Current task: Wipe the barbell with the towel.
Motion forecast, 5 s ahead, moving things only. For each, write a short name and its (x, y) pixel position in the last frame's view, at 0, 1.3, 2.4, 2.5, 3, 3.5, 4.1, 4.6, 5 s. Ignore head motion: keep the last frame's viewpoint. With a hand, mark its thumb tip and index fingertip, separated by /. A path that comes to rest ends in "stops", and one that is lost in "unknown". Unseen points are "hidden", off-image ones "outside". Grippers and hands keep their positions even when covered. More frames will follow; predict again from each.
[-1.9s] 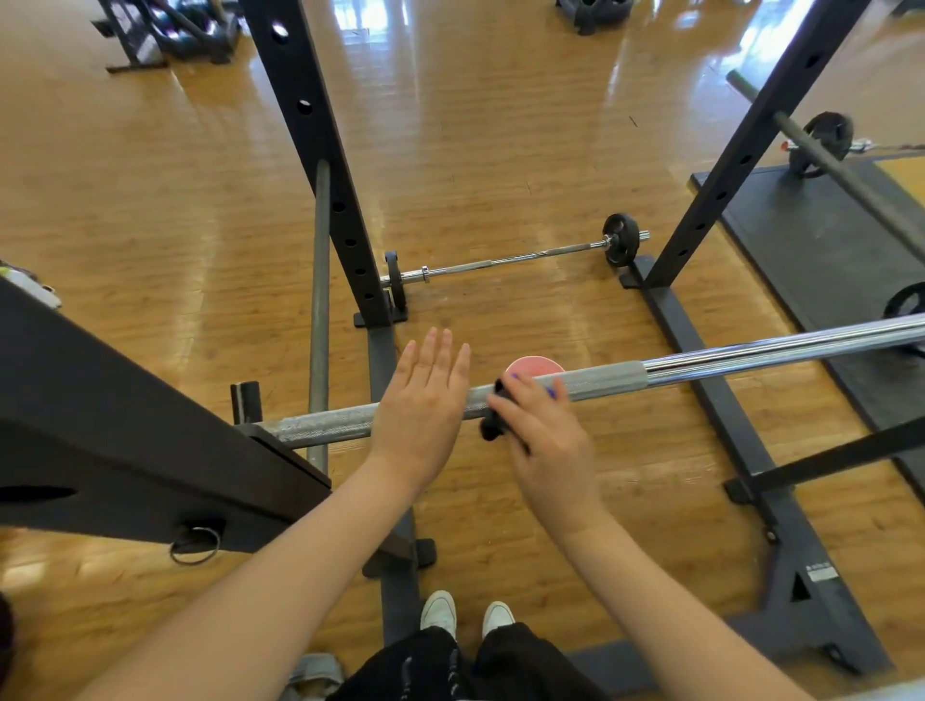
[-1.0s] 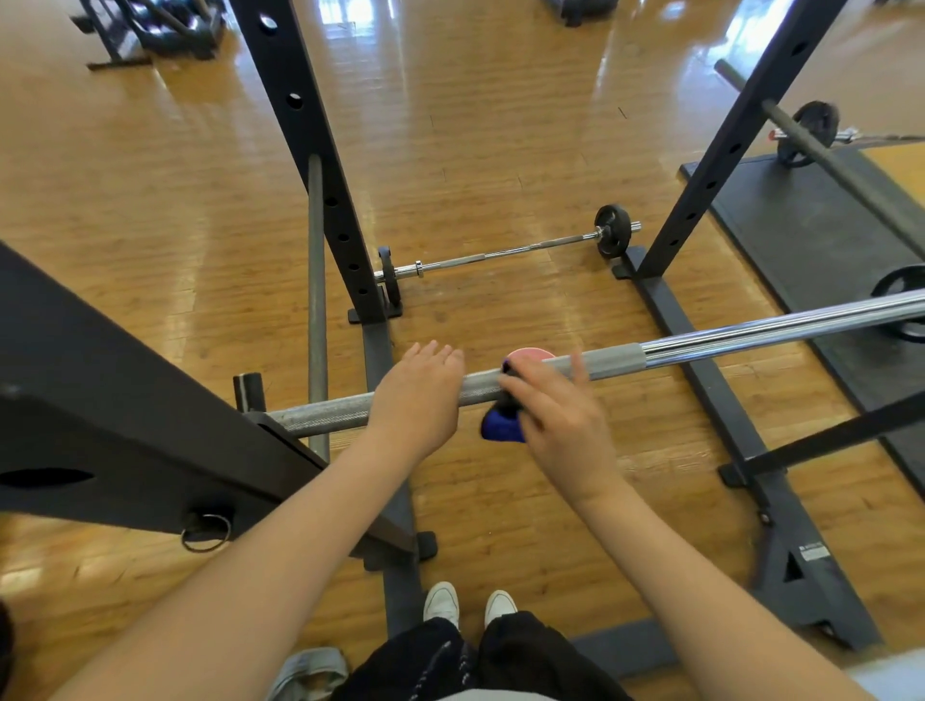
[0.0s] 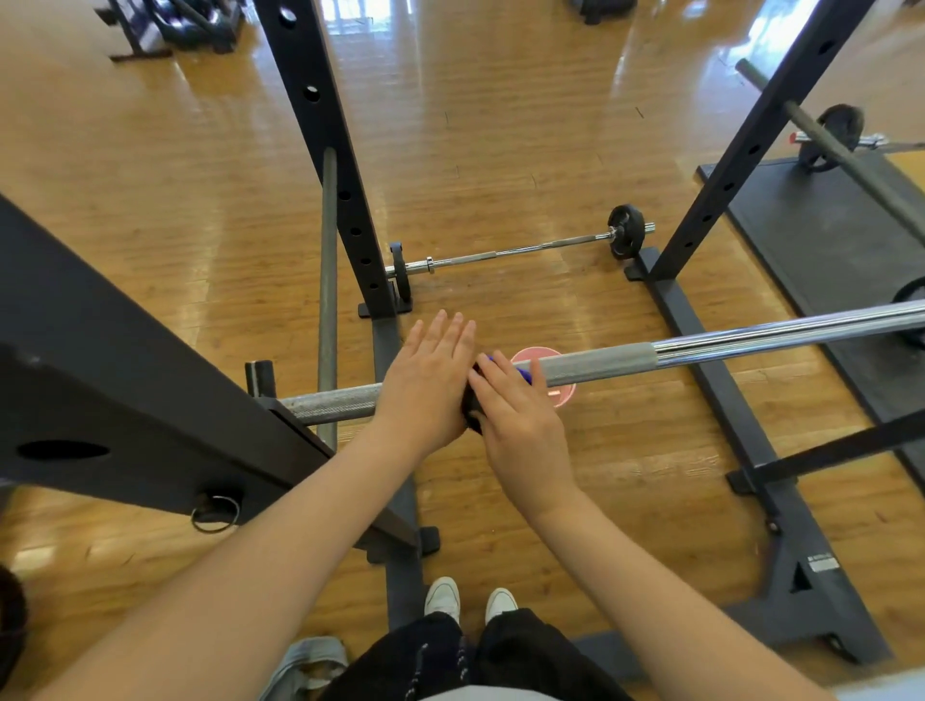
blue and black towel: (476, 405) (479, 407) (623, 376) (577, 386) (570, 384) (559, 405) (532, 394) (711, 403) (515, 393)
left hand: (478, 382)/(474, 302) (389, 404)/(379, 330) (425, 406)/(420, 326) (430, 402)/(422, 326) (430, 399)/(424, 324) (466, 401)/(469, 325) (485, 386)/(504, 346) (449, 397)/(448, 320) (441, 393)/(444, 313)
right hand: (484, 402)/(476, 370) (493, 396)/(472, 372) (642, 375)/(630, 346) (590, 378)/(578, 348) (578, 381)/(568, 356) (589, 384)/(573, 354) (548, 385)/(534, 358) (624, 374)/(611, 351) (526, 389)/(518, 350)

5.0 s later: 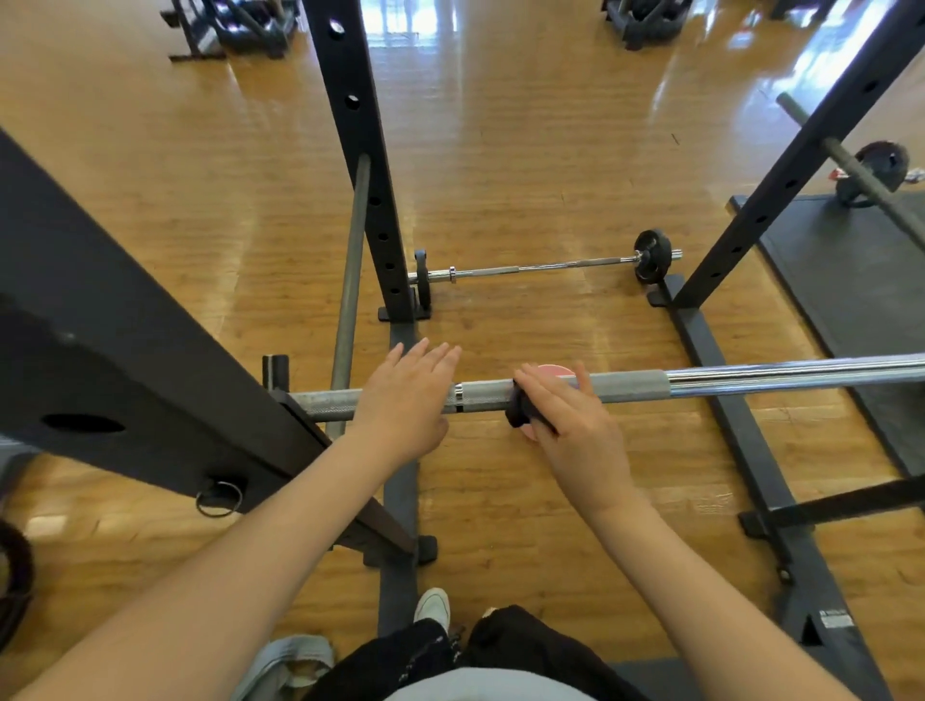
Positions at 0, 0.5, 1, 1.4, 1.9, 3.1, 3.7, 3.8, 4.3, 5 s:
blue and black towel: (522, 409) (481, 417) (400, 418) (496, 398) (506, 406) (400, 415) (384, 418) (394, 419) (368, 418) (409, 413)
left hand: (449, 402)/(458, 324) (398, 460)/(326, 396) (397, 512)/(347, 421) (400, 411)/(381, 326) (386, 396)/(398, 396) (462, 546)/(460, 477) (362, 515)/(292, 446) (332, 503)/(249, 446) (337, 496)/(262, 428) (347, 490)/(271, 423)
right hand: (533, 406)/(528, 367) (396, 410)/(383, 382) (410, 408)/(396, 387) (504, 393)/(496, 367) (512, 401)/(502, 374) (416, 420)/(388, 399) (406, 417)/(379, 404) (419, 419)/(388, 401) (388, 423)/(356, 402) (416, 415)/(398, 394)

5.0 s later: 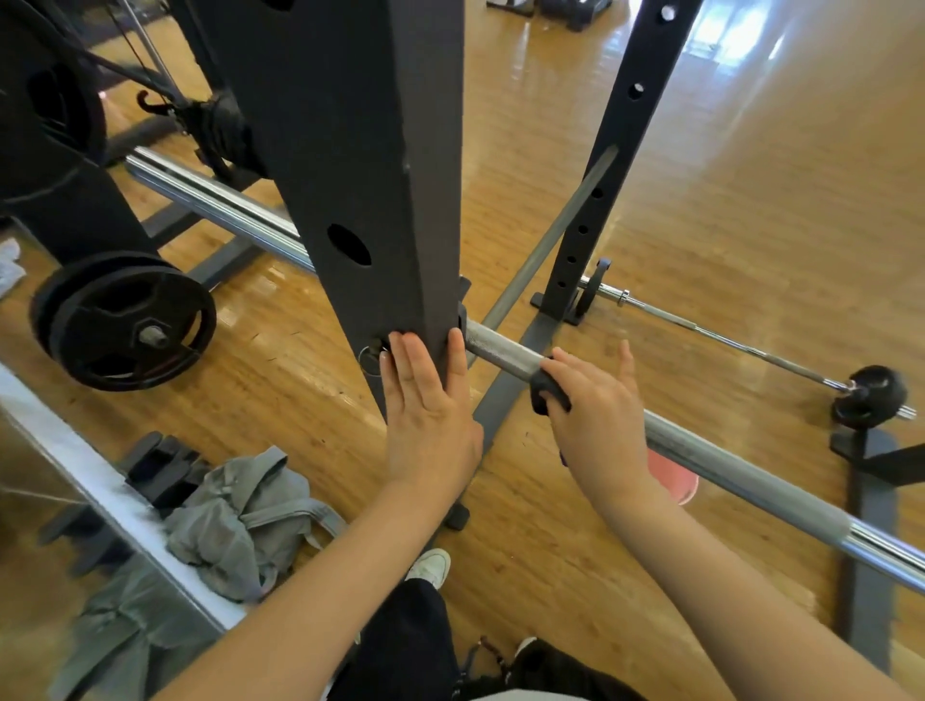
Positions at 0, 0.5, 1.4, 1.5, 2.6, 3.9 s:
blue and black towel: (546, 390) (598, 423) (799, 533) (819, 564) (699, 477) (638, 445)
left hand: (457, 420)/(439, 328) (522, 501)/(541, 400) (686, 445)/(769, 404) (679, 442)/(744, 412) (609, 446)/(650, 365) (541, 446)/(555, 356)
right hand: (551, 396)/(547, 369) (604, 426)/(602, 395) (807, 535)/(819, 497) (824, 555)/(842, 513) (712, 475)/(716, 445) (648, 455)/(646, 415)

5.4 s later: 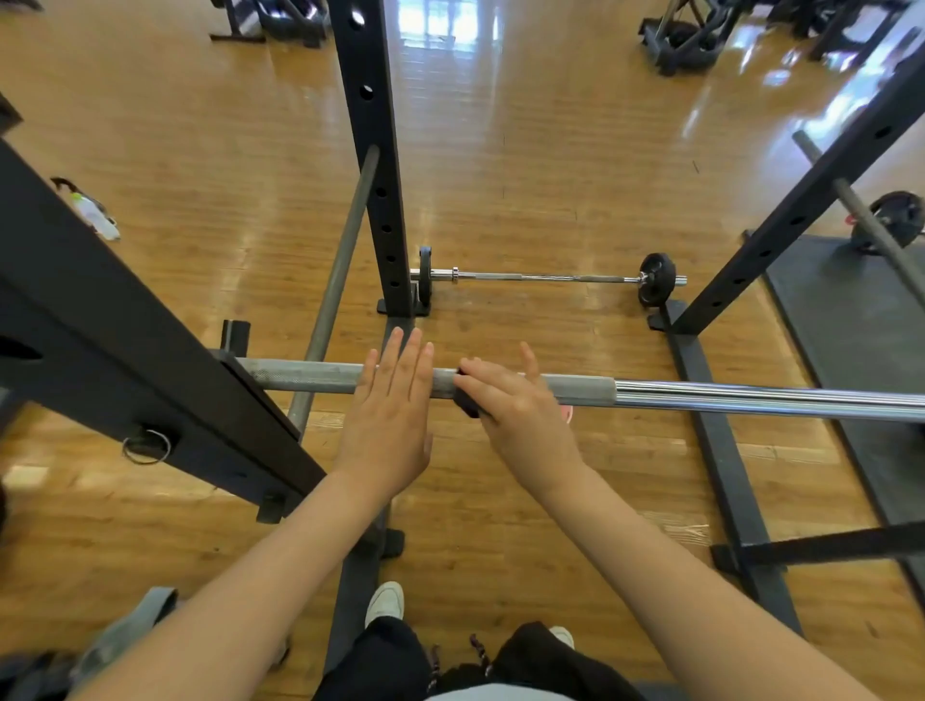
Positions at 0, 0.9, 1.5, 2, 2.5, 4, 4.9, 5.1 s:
blue and black towel: (467, 399) (420, 398) (322, 388) (338, 391) (481, 404) (526, 407) (498, 402) (514, 404)
left hand: (413, 434)/(414, 343) (337, 458)/(272, 397) (321, 482)/(268, 416) (330, 487)/(279, 416) (386, 477)/(352, 382) (486, 380)/(516, 336) (348, 442)/(308, 364) (333, 439)/(286, 366)
right hand: (478, 398)/(462, 374) (335, 393)/(316, 377) (332, 388)/(313, 373) (348, 386)/(326, 384) (476, 392)/(474, 374) (536, 407)/(530, 373) (507, 406)/(494, 370) (517, 394)/(511, 372)

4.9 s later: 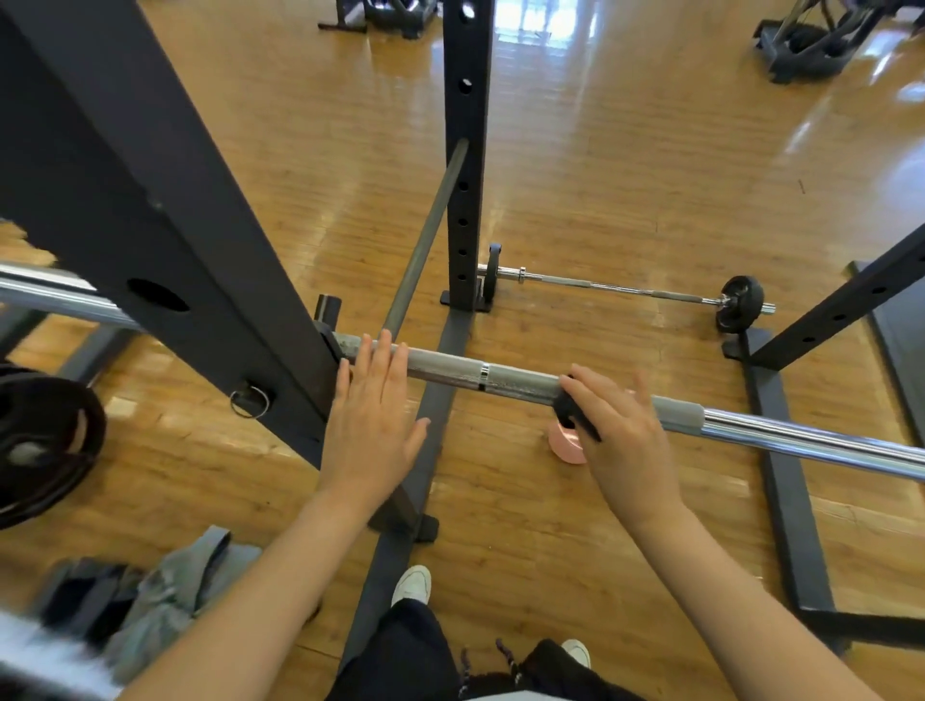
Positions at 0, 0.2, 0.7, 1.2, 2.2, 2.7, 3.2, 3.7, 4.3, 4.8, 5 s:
blue and black towel: (571, 412) (589, 417) (509, 398) (540, 406) outside outside outside outside outside outside outside
left hand: (415, 427)/(391, 348) (404, 422)/(373, 346) (405, 436)/(372, 360) (508, 430)/(506, 345) (761, 478)/(763, 387) (895, 516)/(900, 417) outside outside outside outside outside
right hand: (578, 418)/(572, 379) (595, 407)/(589, 383) (419, 379)/(414, 367) (552, 421)/(541, 380) outside outside outside outside outside outside outside

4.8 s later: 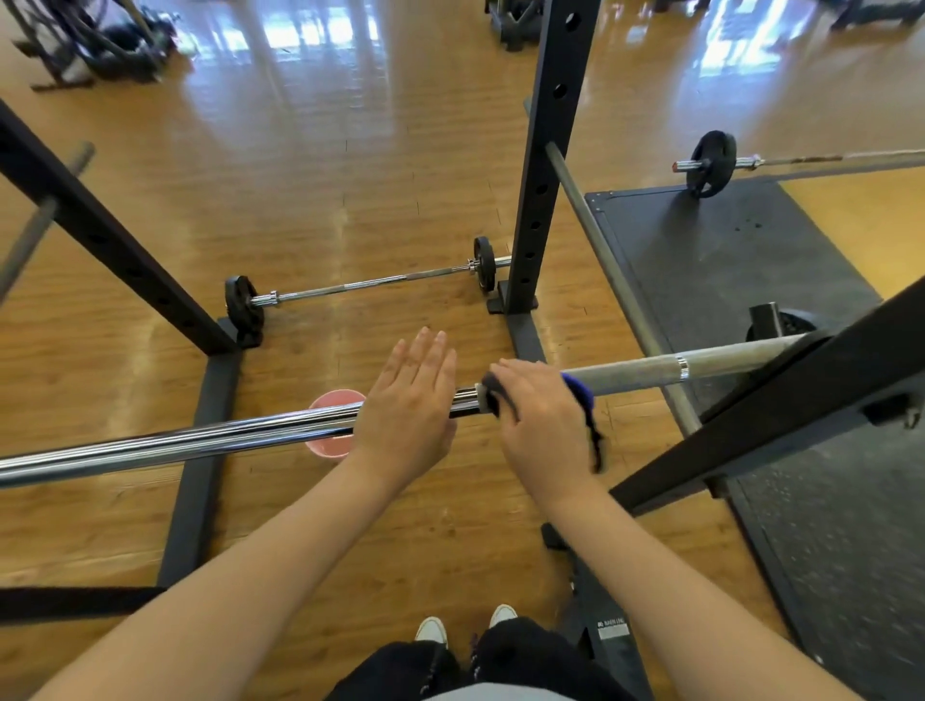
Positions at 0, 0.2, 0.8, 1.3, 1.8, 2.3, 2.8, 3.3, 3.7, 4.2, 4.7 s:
blue and black towel: (578, 397) (520, 407) (565, 396) (536, 400) (564, 406) (536, 422) (544, 409) (475, 411) (496, 404) (503, 399) (668, 404)
left hand: (431, 431)/(431, 357) (456, 421)/(433, 353) (472, 406)/(436, 355) (471, 405)/(437, 351) (450, 426)/(435, 353) (430, 434)/(430, 364) (421, 394)/(447, 354) (437, 381)/(454, 336) (436, 376)/(455, 332) (423, 412)/(437, 356) (427, 420)/(435, 358)
right hand: (503, 387)/(495, 373) (532, 402)/(525, 373) (569, 394)/(561, 366) (543, 397)/(536, 369) (569, 406)/(562, 370) (552, 416)/(535, 371) (548, 410)/(552, 366) (485, 423)/(467, 383) (500, 418)/(498, 376) (506, 413)/(506, 370) (578, 403)/(570, 362)

